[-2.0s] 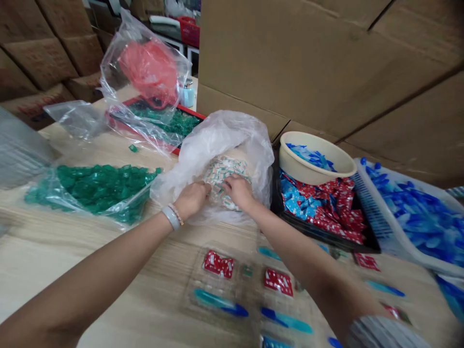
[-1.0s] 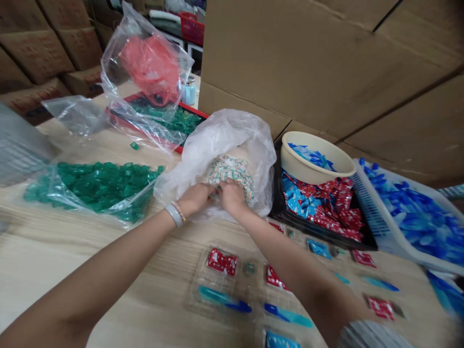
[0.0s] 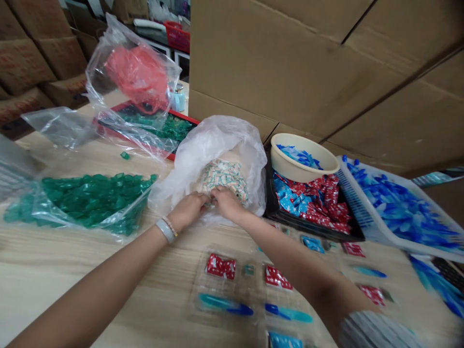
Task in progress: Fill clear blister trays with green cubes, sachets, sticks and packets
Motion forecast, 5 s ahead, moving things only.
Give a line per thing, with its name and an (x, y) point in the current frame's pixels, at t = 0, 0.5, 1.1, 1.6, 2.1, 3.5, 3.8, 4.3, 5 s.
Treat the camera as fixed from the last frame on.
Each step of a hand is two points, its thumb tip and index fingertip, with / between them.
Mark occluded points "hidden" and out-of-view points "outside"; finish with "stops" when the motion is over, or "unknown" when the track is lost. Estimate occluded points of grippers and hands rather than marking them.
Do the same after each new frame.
left hand: (206, 207)/(210, 207) (216, 201)/(220, 200) (226, 202)/(230, 202) (225, 203)/(229, 202) (225, 202)/(228, 201) (224, 208)/(228, 206) (223, 206)/(227, 204) (209, 199)/(212, 199) (207, 198)/(208, 199)
right hand: (215, 199)/(212, 200) (239, 186)/(232, 185) (238, 193)/(233, 194) (238, 191)/(230, 193) (236, 195)/(231, 196) (231, 203)/(225, 200) (231, 202)/(227, 202) (231, 196)/(227, 193) (219, 193)/(213, 192)

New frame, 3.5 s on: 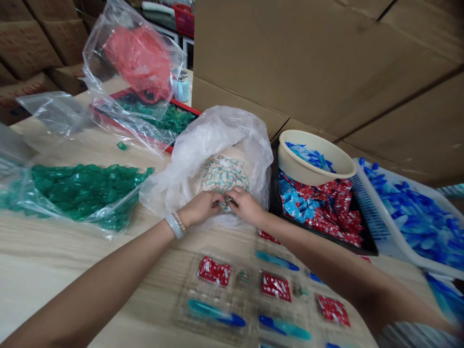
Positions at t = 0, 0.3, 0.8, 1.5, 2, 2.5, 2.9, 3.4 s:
small green-and-white packet: hidden hidden hidden hidden hidden (361, 252) outside outside
small green-and-white packet: hidden hidden hidden hidden hidden hidden (420, 275) (402, 270)
left hand: (221, 208)/(226, 207) (220, 206)/(226, 204) (205, 198)/(210, 197) (204, 196)/(206, 197) (210, 197)/(209, 195) unknown
right hand: (230, 203)/(223, 200) (230, 203)/(226, 201) (231, 195)/(226, 191) (217, 191)/(212, 190) (222, 194)/(218, 194) (369, 252)/(356, 246) outside outside

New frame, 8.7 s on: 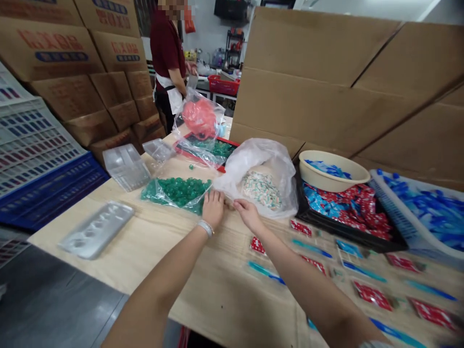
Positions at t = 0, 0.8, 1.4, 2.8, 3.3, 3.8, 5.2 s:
small brown nut: hidden hidden (221, 222) (224, 243) (228, 242) (230, 245) (267, 279)
pile of brown nuts: (228, 203) (224, 204) (218, 206) stops
left hand: (223, 203)/(223, 195) (220, 199)/(221, 197) (221, 222)/(223, 224) (228, 244)/(232, 241) (230, 243)/(232, 244) (231, 241)/(233, 245) (258, 284)/(265, 268)
right hand: (235, 203)/(231, 202) (235, 211)/(231, 208) (225, 220)/(220, 217) (230, 241)/(224, 242) (233, 240)/(227, 241) (232, 239)/(228, 242) (235, 242)/(234, 239)

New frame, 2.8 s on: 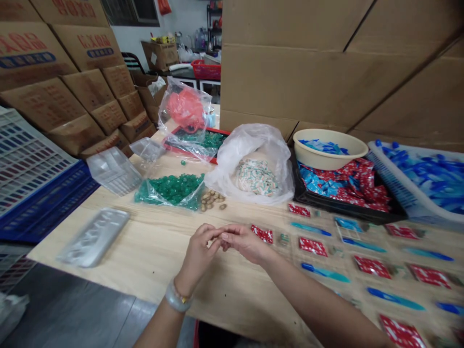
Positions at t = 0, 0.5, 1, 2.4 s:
small brown nut: (218, 238) (222, 236) (226, 238) (246, 281)
left hand: (222, 238)/(226, 234) (224, 236)/(227, 237) (226, 234)/(229, 237) (234, 288)/(245, 267)
right hand: (223, 235)/(218, 236) (227, 233)/(221, 235) (226, 232)/(223, 236) (230, 234)/(229, 232)

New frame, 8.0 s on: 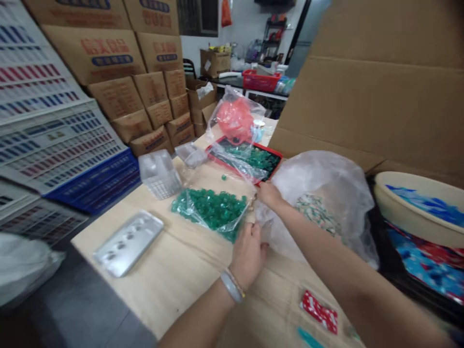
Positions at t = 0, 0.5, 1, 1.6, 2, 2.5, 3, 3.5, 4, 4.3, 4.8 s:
pile of brown nuts: (253, 205) (244, 210) (234, 216) (234, 216) (234, 216) (234, 216) hidden hidden hidden hidden hidden
stack of clear blister trays: (129, 243) (140, 249) (137, 242) (143, 244) (135, 246) (132, 240) (138, 242) (134, 241) (135, 240) (135, 240) (123, 226)
clear blister tray: hidden hidden hidden (189, 305) (173, 289) stops
clear blister tray: hidden hidden hidden hidden hidden (143, 256) (188, 307) (186, 310) (215, 328) (232, 340) (185, 317)
clear blister tray: hidden hidden hidden hidden hidden hidden hidden hidden (163, 318) (187, 314) (169, 280)
left hand: (255, 241)/(255, 221) (142, 264)/(145, 229) (143, 262)/(148, 249) (141, 263)/(148, 229) (139, 261)/(147, 232) (127, 273)/(133, 270) (141, 260)/(147, 237) (140, 259)/(142, 252) (144, 306)/(148, 305) (184, 287)/(188, 278) (129, 244)/(136, 222)
right hand: (259, 190)/(259, 190) (161, 253)/(154, 243) (154, 255)/(155, 253) (202, 302)/(201, 294) (152, 252)/(154, 249) (141, 269)/(142, 268) (180, 290)/(182, 282) (152, 250)/(153, 252) (187, 298)/(187, 273) outside/(223, 307) (139, 236)/(138, 234)

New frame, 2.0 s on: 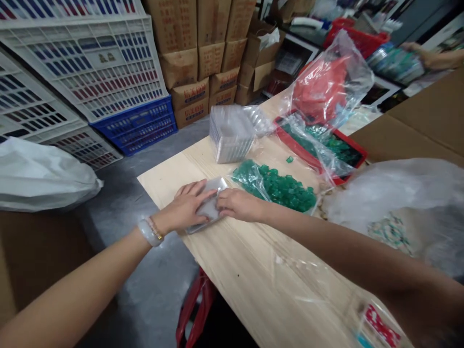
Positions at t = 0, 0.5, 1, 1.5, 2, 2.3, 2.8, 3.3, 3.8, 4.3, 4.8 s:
stack of clear blister trays: (204, 204) (216, 199) (209, 200) (204, 198) (207, 198) (207, 198) (193, 179) (192, 175) (189, 174) (194, 172) (193, 172)
clear blister tray: hidden (232, 221) (270, 283) (268, 285) (292, 309) (306, 324) (281, 297) stops
clear blister tray: hidden hidden hidden hidden (272, 295) (271, 290) (257, 254) stops
clear blister tray: hidden hidden hidden hidden hidden hidden hidden hidden (220, 211) (233, 223) (232, 226)
left hand: (209, 220)/(216, 192) (216, 233)/(216, 230) (210, 219)/(213, 197) (208, 218)/(208, 211) (239, 272)/(239, 270) (258, 261)/(257, 252) (196, 199)/(199, 179) (190, 192)/(195, 181) (202, 214)/(204, 208) (196, 188)/(194, 176) (193, 185)/(191, 181)
right hand: (221, 215)/(220, 212) (230, 233)/(224, 231) (256, 263)/(256, 254) (219, 212)/(218, 215) (275, 276)/(274, 252) (296, 335)/(296, 292) (206, 194)/(204, 192) (204, 186)/(204, 189) (220, 201)/(217, 201) (221, 204)/(222, 199) (206, 180)/(206, 183)

